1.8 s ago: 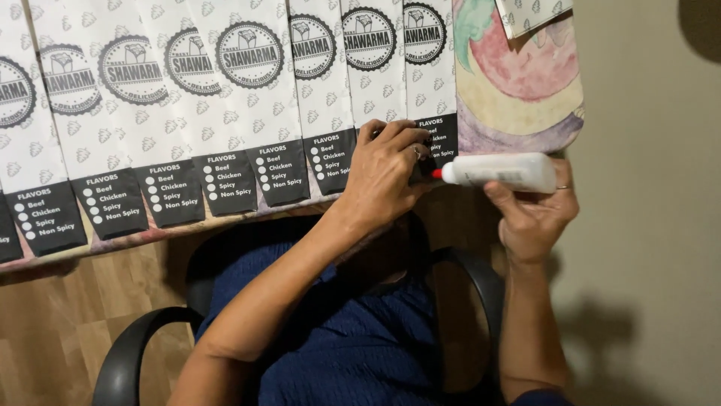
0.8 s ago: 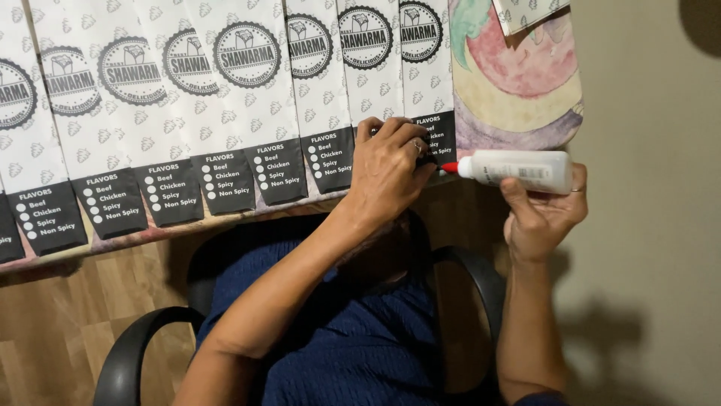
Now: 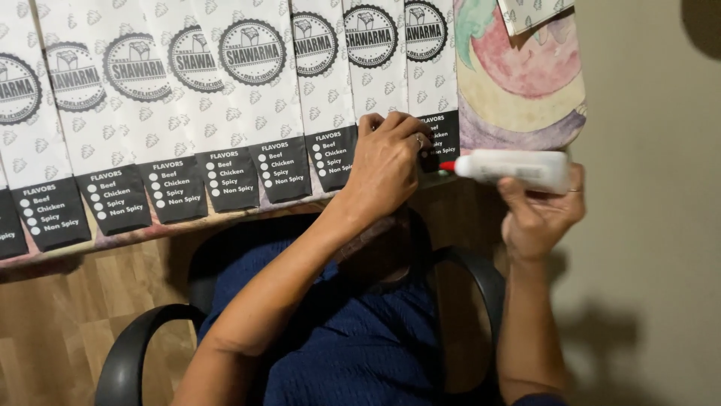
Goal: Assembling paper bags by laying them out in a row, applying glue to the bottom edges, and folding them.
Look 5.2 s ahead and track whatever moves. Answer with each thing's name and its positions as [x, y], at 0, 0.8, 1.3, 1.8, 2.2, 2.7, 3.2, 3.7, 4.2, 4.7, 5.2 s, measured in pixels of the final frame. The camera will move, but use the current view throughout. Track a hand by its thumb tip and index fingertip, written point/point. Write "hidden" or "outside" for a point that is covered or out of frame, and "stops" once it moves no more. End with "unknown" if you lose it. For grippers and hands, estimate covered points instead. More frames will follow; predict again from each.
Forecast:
white glue bottle with red nozzle: [510, 169] [495, 162] [463, 168] [488, 168] [446, 174] [446, 175] [488, 177] [429, 171] [421, 174] [399, 180] [406, 180]
left hand: [407, 158]/[425, 147] [380, 173]/[379, 163] [385, 189]/[385, 161] [389, 173]/[385, 162] [370, 165]/[381, 167] [367, 163]/[382, 167] [334, 162]/[339, 164] [331, 188]/[327, 173] [339, 189]/[327, 171] [318, 176]/[327, 172] [309, 174]/[326, 173]
right hand: [504, 175]/[543, 172] [494, 165]/[525, 151] [452, 180]/[492, 155] [480, 175]/[519, 165] [430, 182]/[467, 165] [429, 181]/[470, 165] [480, 180]/[517, 168] [418, 181]/[455, 161] [408, 190]/[444, 171] [386, 192]/[422, 172] [392, 190]/[437, 162]

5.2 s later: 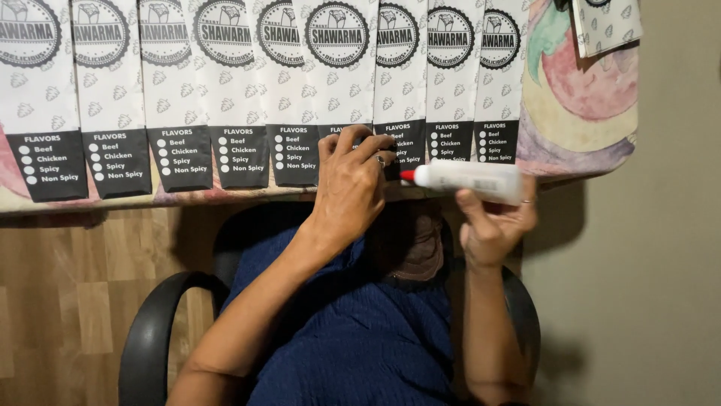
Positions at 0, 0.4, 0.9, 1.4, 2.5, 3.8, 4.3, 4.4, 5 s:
white glue bottle with red nozzle: [469, 180] [510, 186] [435, 177] [418, 179] [455, 179] [356, 178] [393, 179] [389, 177] [288, 174]
left hand: [376, 161]/[391, 163] [366, 157]/[382, 158] [340, 181]/[338, 167] [341, 187]/[337, 168] [309, 161]/[323, 162] [279, 179]/[282, 176] [257, 169]/[275, 173] [237, 164]/[242, 165] [233, 202]/[222, 181]
right hand: [454, 188]/[503, 168] [497, 192]/[541, 178] [420, 188]/[457, 173] [406, 190]/[441, 172] [446, 187]/[487, 166] [348, 189]/[377, 169] [379, 192]/[418, 174] [374, 194]/[417, 175] [280, 188]/[305, 162]

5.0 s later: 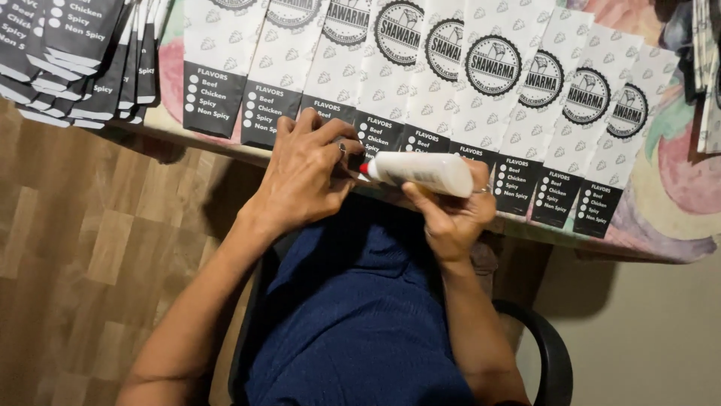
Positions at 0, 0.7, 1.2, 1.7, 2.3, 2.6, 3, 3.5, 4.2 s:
white glue bottle with red nozzle: [420, 173] [455, 183] [440, 174] [456, 179] [421, 174] [434, 179] [415, 174] [468, 180] [361, 146]
left hand: [354, 182]/[354, 159] [360, 172]/[356, 157] [361, 183]/[356, 157] [366, 180]/[356, 157] [346, 159]/[358, 158] [340, 154]/[356, 159] [342, 152]/[355, 159] [320, 136]/[328, 137] [304, 173]/[300, 148]
right hand: [407, 183]/[443, 167] [440, 189]/[482, 180] [425, 181]/[462, 170] [438, 182]/[475, 174] [407, 183]/[443, 170] [423, 185]/[460, 174] [398, 185]/[436, 169] [452, 189]/[498, 177] [352, 160]/[384, 135]

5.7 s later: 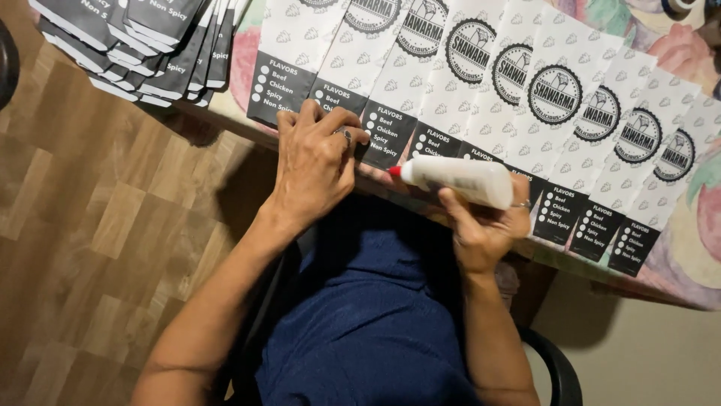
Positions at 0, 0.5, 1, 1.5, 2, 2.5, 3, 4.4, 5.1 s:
white glue bottle with red nozzle: [457, 179] [446, 160] [359, 133] [378, 136] [410, 141] [398, 142] [365, 131] [334, 103] [338, 110]
left hand: [350, 144]/[363, 147] [319, 133]/[314, 130] [308, 156]/[313, 130] [310, 157]/[314, 132] [317, 144]/[315, 129] [299, 134]/[317, 132] [295, 124]/[315, 132] [256, 127]/[257, 100] [264, 118]/[254, 109]
right hand: [444, 189]/[483, 174] [430, 170]/[478, 158] [347, 147]/[377, 121] [365, 148]/[398, 122] [396, 154]/[436, 131] [387, 153]/[422, 128] [353, 145]/[386, 122] [321, 118]/[351, 95] [327, 123]/[360, 105]

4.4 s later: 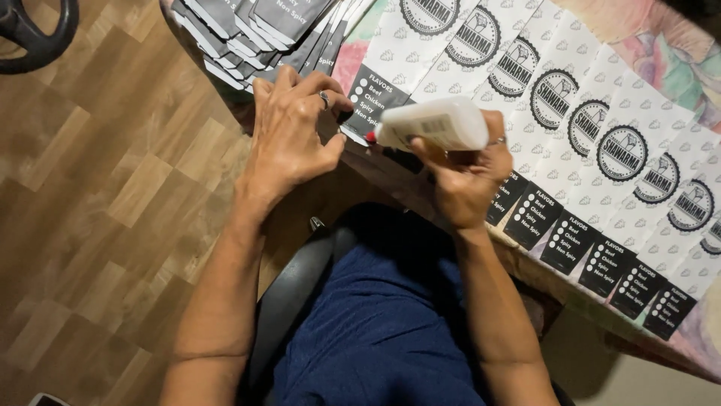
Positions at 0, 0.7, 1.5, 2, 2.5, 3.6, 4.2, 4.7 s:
white glue bottle with red nozzle: [433, 125] [439, 134] [427, 126] [444, 134] [430, 118] [431, 130] [421, 123] [443, 132]
left hand: [342, 132]/[349, 107] [352, 125]/[344, 114] [345, 136]/[349, 112] [356, 134]/[351, 111] [347, 141]/[353, 110] [358, 127]/[350, 110] [322, 113]/[352, 108] [315, 114]/[353, 106]
right hand: [417, 137]/[452, 120] [425, 143]/[460, 131] [412, 135]/[450, 121] [431, 144]/[469, 128] [411, 131]/[450, 115] [416, 140]/[457, 126] [406, 134]/[444, 118] [426, 142]/[465, 127]

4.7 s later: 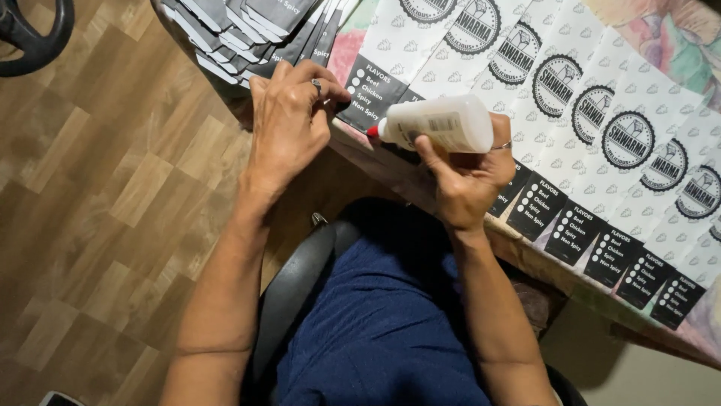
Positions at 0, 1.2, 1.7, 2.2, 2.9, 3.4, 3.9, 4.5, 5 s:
white glue bottle with red nozzle: [436, 125] outside outside stops
left hand: [310, 110]/[348, 101] [651, 310]/[665, 310] unknown
right hand: [422, 136]/[462, 120] outside [717, 240]/outside [711, 287]/outside outside outside outside outside outside

